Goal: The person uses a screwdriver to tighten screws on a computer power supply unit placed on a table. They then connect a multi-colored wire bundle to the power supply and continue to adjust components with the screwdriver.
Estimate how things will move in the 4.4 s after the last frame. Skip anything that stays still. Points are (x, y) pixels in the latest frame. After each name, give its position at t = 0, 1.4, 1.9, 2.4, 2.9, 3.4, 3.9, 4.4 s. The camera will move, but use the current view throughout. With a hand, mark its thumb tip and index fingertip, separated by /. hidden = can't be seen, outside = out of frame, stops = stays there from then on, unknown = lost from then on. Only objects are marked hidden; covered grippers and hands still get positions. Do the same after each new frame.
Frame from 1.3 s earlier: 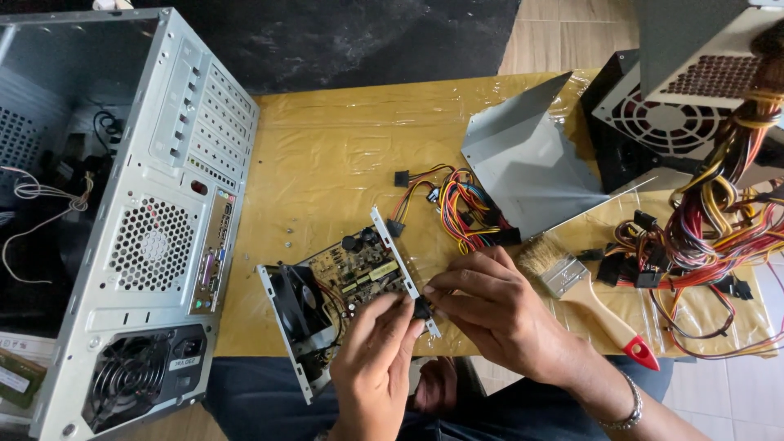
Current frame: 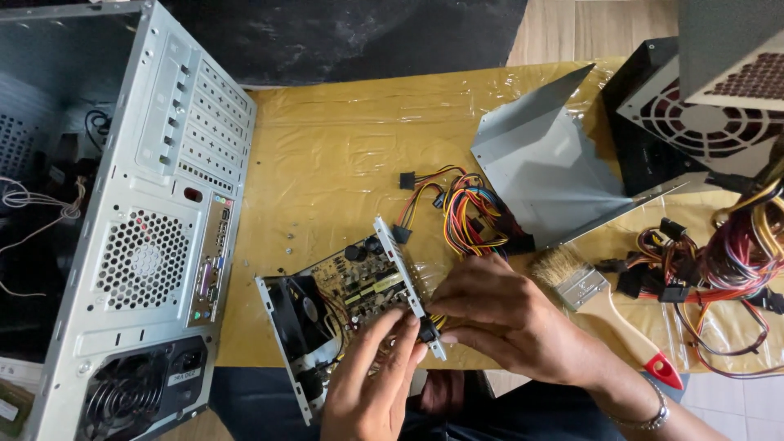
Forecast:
open power supply unit: (347, 309) (351, 312) (355, 314) (353, 313) (352, 313) (348, 316) (342, 320) (333, 326)
multi-colored wire bundle: (470, 220) (473, 222) (476, 224) (476, 223) (478, 221) (473, 223) (463, 224) (453, 236)
left hand: (423, 352)/(418, 316) (421, 349)/(429, 327) (427, 353)/(428, 326) (424, 344)/(416, 325) (422, 347)/(414, 321) (423, 350)/(413, 324) (424, 352)/(410, 322) (400, 350)/(399, 321)
right hand: (441, 339)/(427, 312) (443, 338)/(429, 313) (444, 340)/(429, 313) (442, 337)/(430, 314) (442, 339)/(426, 313) (447, 341)/(430, 323) (434, 339)/(423, 318) (428, 350)/(415, 319)

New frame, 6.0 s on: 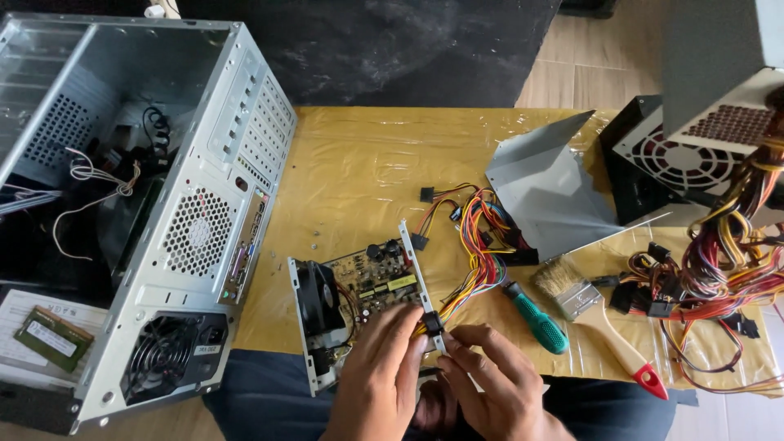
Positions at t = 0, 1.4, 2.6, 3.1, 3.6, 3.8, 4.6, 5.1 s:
open power supply unit: (365, 304) (366, 313) (364, 312) (365, 316) (361, 314) (361, 313) (339, 311) (367, 324)
multi-colored wire bundle: (483, 235) (484, 238) (480, 241) (481, 242) (479, 241) (478, 240) (462, 234) (462, 234)
left hand: (424, 340)/(422, 306) (435, 351)/(429, 325) (434, 352)/(431, 320) (432, 351)/(434, 324) (429, 345)/(427, 318) (429, 343)/(427, 327) (325, 368)/(295, 337) (388, 416)/(332, 368)
right hand: (446, 357)/(447, 343) (455, 343)/(445, 322) (459, 350)/(451, 331) (466, 350)/(445, 329) (452, 342)/(450, 318) (451, 342)/(443, 324) (430, 359)/(454, 347) (470, 325)/(479, 315)

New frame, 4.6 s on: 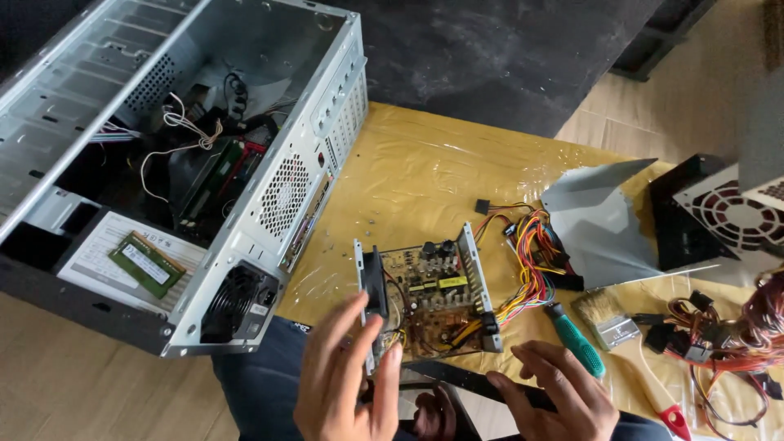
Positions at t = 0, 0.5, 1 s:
open power supply unit: (426, 296) (441, 316) (459, 312)
left hand: (404, 349)/(382, 314) (439, 411)/(398, 353) (466, 407)/(398, 298)
right hand: (488, 362)/(516, 354) (528, 336)/(540, 328) (583, 324)/(586, 315)

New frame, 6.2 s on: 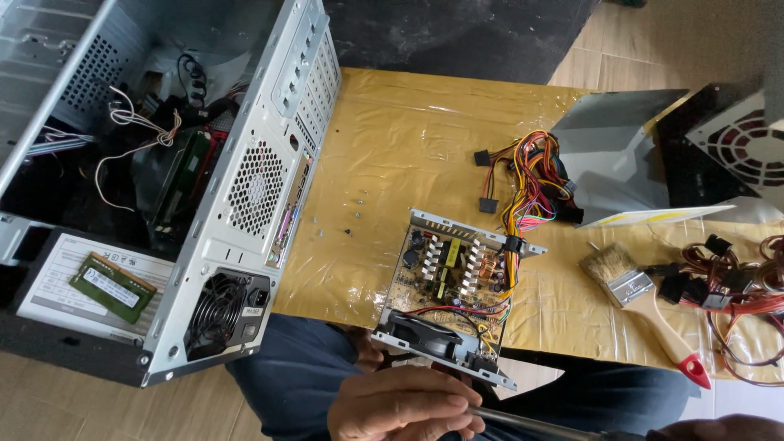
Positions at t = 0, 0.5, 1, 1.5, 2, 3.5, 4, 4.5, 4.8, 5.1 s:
open power supply unit: (450, 294) (450, 294) (469, 306) (469, 318) (469, 317) (442, 285) (448, 265) (404, 276) (421, 276) (435, 273)
green-handled screwdriver: hidden hidden outside (705, 364) (647, 337) (609, 286) (580, 271) (553, 257) (534, 254) (567, 235)
small silver screw: (469, 409) (465, 410) (550, 336) (540, 288) (545, 283) hidden hidden hidden hidden hidden
left hand: (462, 432)/(467, 401) outside/(465, 402) (468, 396)/(475, 385) (487, 371)/(486, 363) (488, 377)/(491, 371) (516, 417)/(510, 276) (504, 340)/(488, 297) (442, 325)/(443, 291) (459, 315)/(466, 270) (466, 303)/(468, 263)

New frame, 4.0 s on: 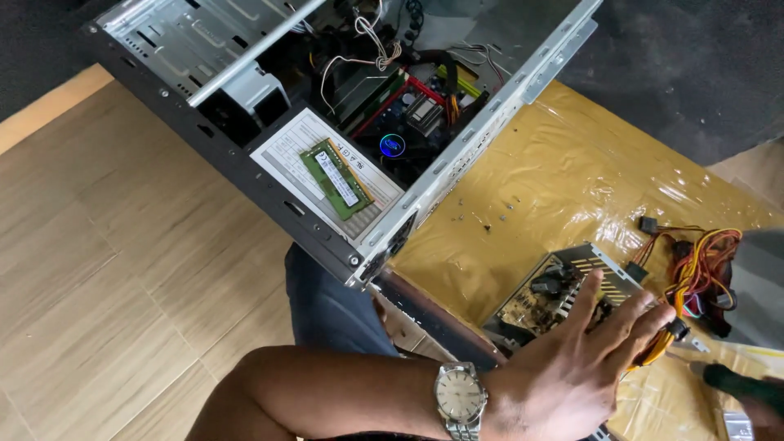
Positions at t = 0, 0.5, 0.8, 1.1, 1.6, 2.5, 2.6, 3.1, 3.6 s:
open power supply unit: (573, 306) (535, 295) (560, 305) (581, 311) (584, 314) stops
green-handled screwdriver: (740, 386) (714, 357) (756, 354) outside outside outside outside outside outside
left hand: (615, 406)/(605, 357) (564, 362)/(571, 330) (588, 362)/(608, 323) (604, 355)/(614, 317) (605, 357)/(615, 321) (617, 356)/(623, 322) (616, 358)/(620, 323) stops

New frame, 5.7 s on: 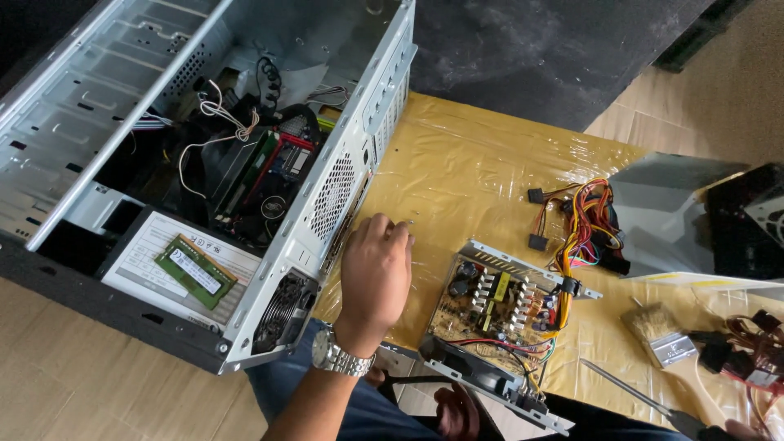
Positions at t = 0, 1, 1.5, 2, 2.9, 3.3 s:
green-handled screwdriver: hidden hidden hidden hidden (719, 396) (647, 365)
small silver screw: hidden (451, 427) (471, 412) (472, 412) (487, 370) (454, 346)
left hand: (407, 235)/(405, 227) outside/(434, 387) (467, 428)/(452, 383) (473, 424)/(452, 383) (461, 426)/(420, 362) (436, 402)/(405, 332)

